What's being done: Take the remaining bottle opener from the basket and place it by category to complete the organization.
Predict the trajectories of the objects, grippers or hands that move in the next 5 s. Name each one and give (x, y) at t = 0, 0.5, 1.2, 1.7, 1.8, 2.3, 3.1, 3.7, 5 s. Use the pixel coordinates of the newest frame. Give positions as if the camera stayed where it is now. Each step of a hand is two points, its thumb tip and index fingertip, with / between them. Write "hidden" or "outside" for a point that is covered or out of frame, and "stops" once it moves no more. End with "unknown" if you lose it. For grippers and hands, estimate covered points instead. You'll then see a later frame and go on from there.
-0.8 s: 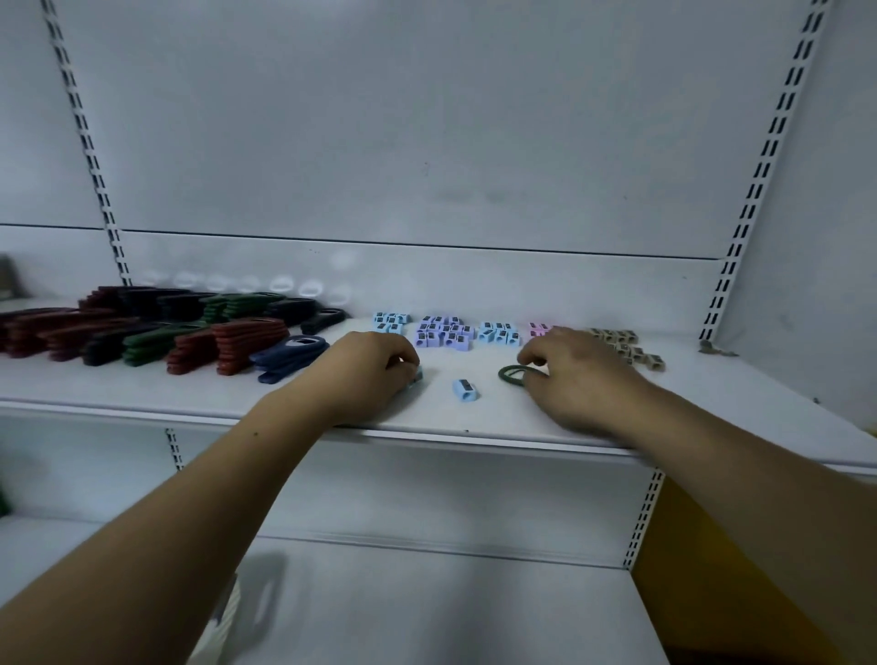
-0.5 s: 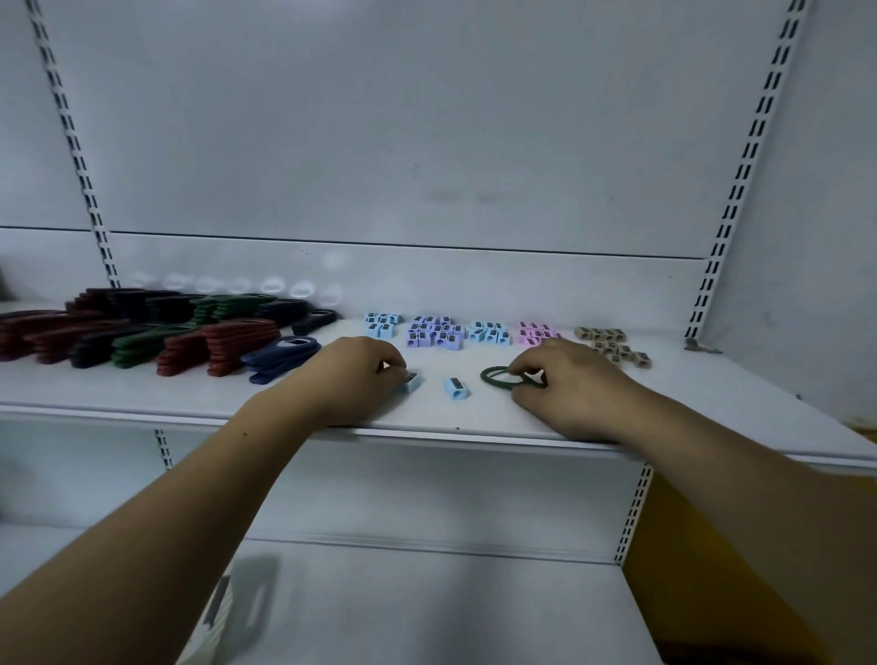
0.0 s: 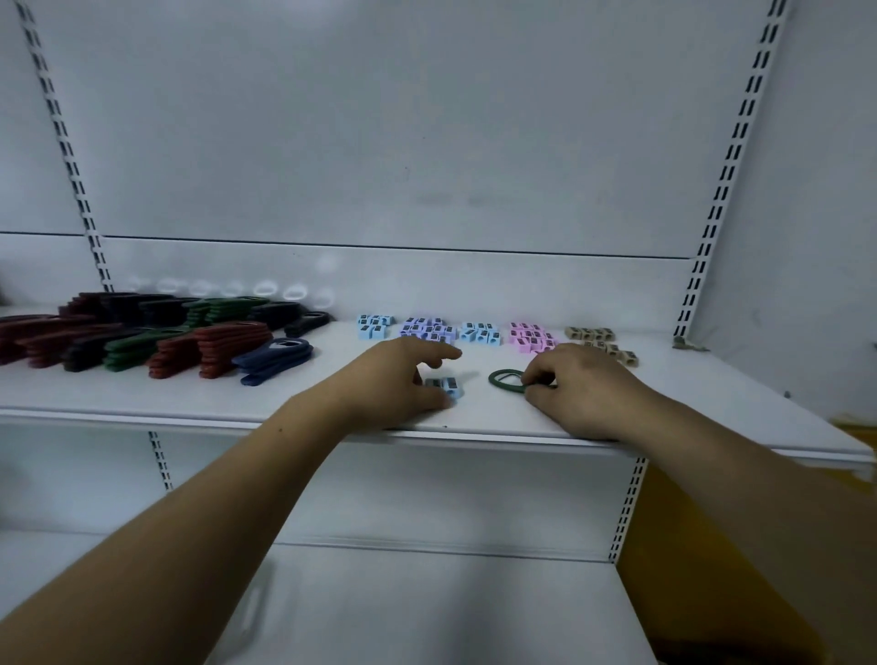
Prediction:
light blue pencil sharpener: (434, 385) (483, 372) hidden hidden hidden hidden hidden hidden hidden
light blue pencil sharpener: (454, 388) (498, 375) hidden hidden hidden hidden hidden hidden hidden
green bottle opener: (511, 381) (546, 379) (566, 377) (567, 379) (567, 379) (575, 382) (475, 393) (417, 388) (70, 298)
red bottle opener: hidden hidden hidden hidden hidden (632, 412) (539, 392) (496, 381) (157, 293)
left hand: (455, 392)/(462, 353) (511, 378)/(510, 348) (530, 382)/(504, 343) (522, 366)/(493, 344) (518, 365)/(491, 333) (552, 399)/(565, 370) (469, 370)/(479, 373) (383, 380)/(393, 362) (61, 321)/(80, 295)
right hand: (524, 379)/(517, 378) (558, 377)/(554, 379) (553, 391)/(552, 366) (564, 386)/(559, 368) (565, 386)/(559, 368) (573, 356)/(541, 345) (529, 387)/(542, 367) (491, 384)/(482, 340) (151, 316)/(174, 272)

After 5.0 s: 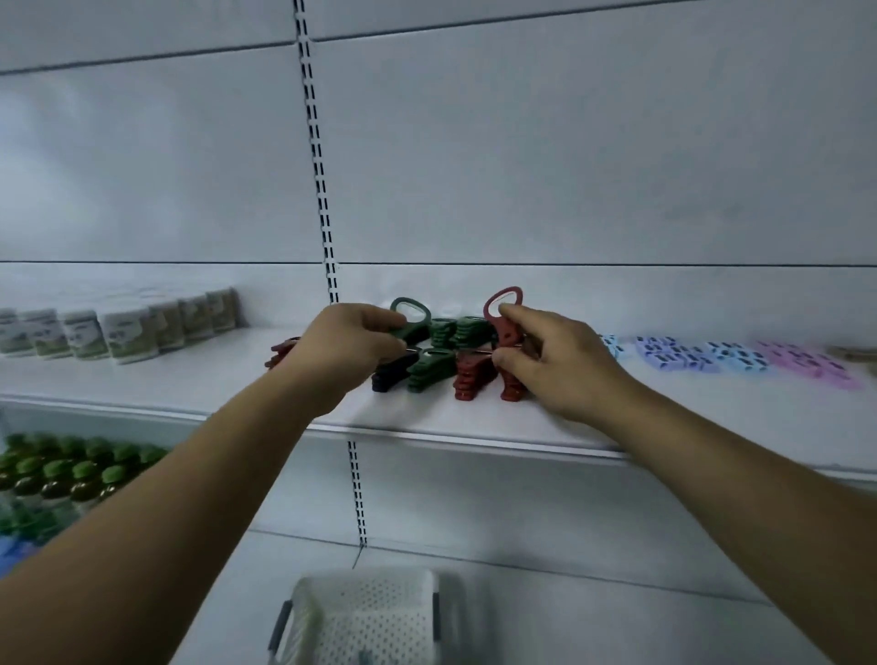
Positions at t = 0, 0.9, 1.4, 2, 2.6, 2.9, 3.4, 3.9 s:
green bottle opener: (410, 326) (432, 351) stops
red bottle opener: (506, 321) (461, 361) (463, 358) stops
left hand: (398, 348)/(403, 322) (435, 362)/(439, 348) (428, 363)/(437, 352) (426, 377)/(439, 336) (414, 373)/(411, 328) (441, 377)/(436, 327) (463, 400)/(450, 342) (403, 385)/(385, 342)
right hand: (492, 343)/(494, 299) (442, 363)/(448, 348) (446, 358)/(456, 353) (483, 369)/(483, 337) (490, 385)/(504, 331) (513, 398)/(523, 332) (526, 388)/(539, 384) (505, 382)/(527, 321)

